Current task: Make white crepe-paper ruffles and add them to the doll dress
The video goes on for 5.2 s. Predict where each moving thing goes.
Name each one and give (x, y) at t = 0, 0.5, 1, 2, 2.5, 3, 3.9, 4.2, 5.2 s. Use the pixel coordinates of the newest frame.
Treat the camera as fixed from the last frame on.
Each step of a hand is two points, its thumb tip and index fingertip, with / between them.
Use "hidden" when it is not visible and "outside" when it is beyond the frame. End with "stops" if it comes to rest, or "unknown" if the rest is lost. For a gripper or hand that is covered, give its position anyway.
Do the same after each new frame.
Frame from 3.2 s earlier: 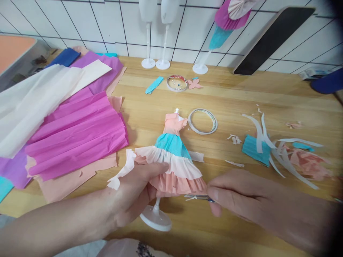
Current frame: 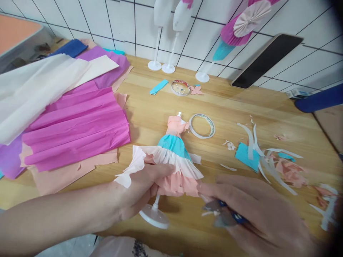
blue-handled thread snips: (226, 214) (211, 242) (228, 205) (205, 193) (204, 193) (201, 191) (203, 192) (201, 195) (211, 202)
left hand: (179, 166)/(181, 165) (178, 165)/(181, 162) (175, 166)/(182, 168) (180, 166)/(189, 166) (181, 166)/(193, 172) (180, 166)/(186, 167) (181, 167)/(186, 170) (180, 166)/(185, 167) (179, 164)/(183, 168)
right hand: (219, 203)/(198, 196) (221, 226)/(190, 207) (228, 212)/(208, 194) (208, 184)/(212, 208) (207, 183)/(207, 202) (201, 182)/(206, 204) (201, 178)/(215, 209) (203, 189)/(208, 210) (217, 188)/(218, 219)

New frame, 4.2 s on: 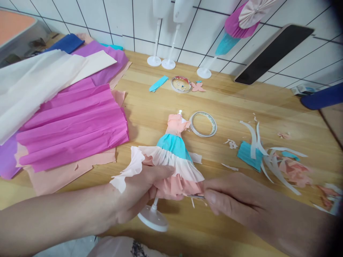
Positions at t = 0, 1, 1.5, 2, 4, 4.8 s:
blue-handled thread snips: (200, 197) (211, 204) hidden hidden hidden (194, 186)
left hand: (179, 166)/(185, 167) (178, 165)/(183, 169) (179, 174)/(178, 172) (179, 175)/(180, 174) (181, 175)/(180, 181) (183, 174)/(186, 180)
right hand: (203, 191)/(208, 212) (218, 190)/(218, 222) unknown

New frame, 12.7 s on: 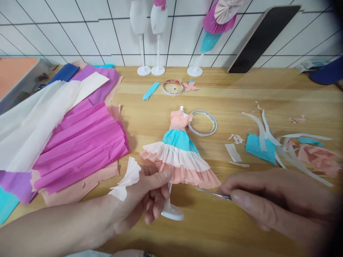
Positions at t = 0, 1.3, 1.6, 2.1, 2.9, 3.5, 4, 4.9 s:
blue-handled thread snips: (222, 196) (220, 207) (217, 185) (213, 184) (201, 180) (197, 179) (198, 180) (200, 179)
white crepe-paper ruffle strip: (128, 178) (127, 174) (128, 173) stops
left hand: (175, 168)/(168, 194) (167, 158)/(179, 191) (171, 161)/(180, 187) (172, 161)/(180, 186) (172, 162)/(181, 189) (171, 160)/(183, 188) (167, 161)/(179, 192) (171, 164)/(178, 186)
right hand: (217, 187)/(226, 217) (220, 206)/(206, 191) (222, 192)/(205, 170) (216, 185)/(201, 170) (205, 182)/(193, 171) (206, 178)/(191, 177) (203, 182)/(192, 171) (203, 180)/(193, 170)

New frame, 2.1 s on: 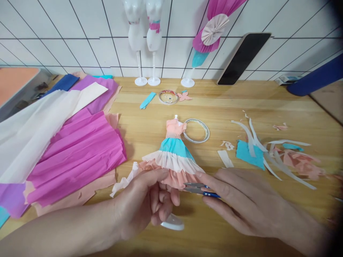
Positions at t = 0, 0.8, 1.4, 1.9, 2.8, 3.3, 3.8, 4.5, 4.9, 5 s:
blue-handled thread snips: (206, 191) (196, 187) (192, 186) (192, 187) (195, 186) (191, 186) (190, 186) (189, 188) (194, 187) (191, 184)
left hand: (168, 168)/(177, 193) (169, 170)/(177, 196) (167, 168)/(179, 195) (164, 168)/(176, 200) (168, 172)/(174, 193) (169, 173)/(177, 198) (169, 174)/(177, 197) (166, 170)/(175, 196) (164, 162)/(173, 194) (161, 158)/(171, 189)
right hand: (210, 191)/(196, 177) (199, 189)/(188, 178) (201, 185)/(187, 184) (197, 189)/(187, 178) (198, 186)/(188, 177) (194, 187)/(184, 177) (193, 186)/(184, 178) (194, 187)/(183, 180) (198, 183)/(189, 179) (198, 183)/(188, 178)

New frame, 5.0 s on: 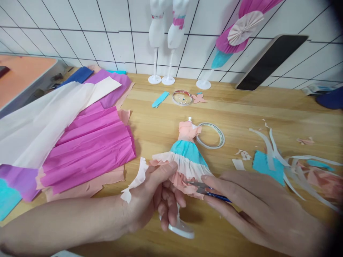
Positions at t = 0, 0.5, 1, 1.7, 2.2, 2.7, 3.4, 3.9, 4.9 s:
blue-handled thread snips: (210, 192) (200, 191) (198, 191) (275, 174) (287, 177) (278, 196) (284, 207) (284, 211) (284, 221)
white crepe-paper ruffle strip: (138, 179) (139, 181) (140, 181) (130, 187) (119, 229) (121, 199) (139, 192) (128, 218) (198, 233)
left hand: (178, 161)/(186, 195) (174, 164)/(188, 207) (174, 164)/(189, 206) (177, 175)/(187, 202) (195, 225)/(175, 244) (173, 195)/(172, 193) (195, 209)/(193, 216) (194, 220)/(181, 223) (216, 184)/(224, 184)
right hand: (217, 192)/(206, 185) (204, 192)/(194, 183) (203, 190)/(192, 188) (270, 157)/(254, 164) (291, 169)/(265, 161) (259, 200)/(254, 182) (284, 185)/(249, 169) unknown

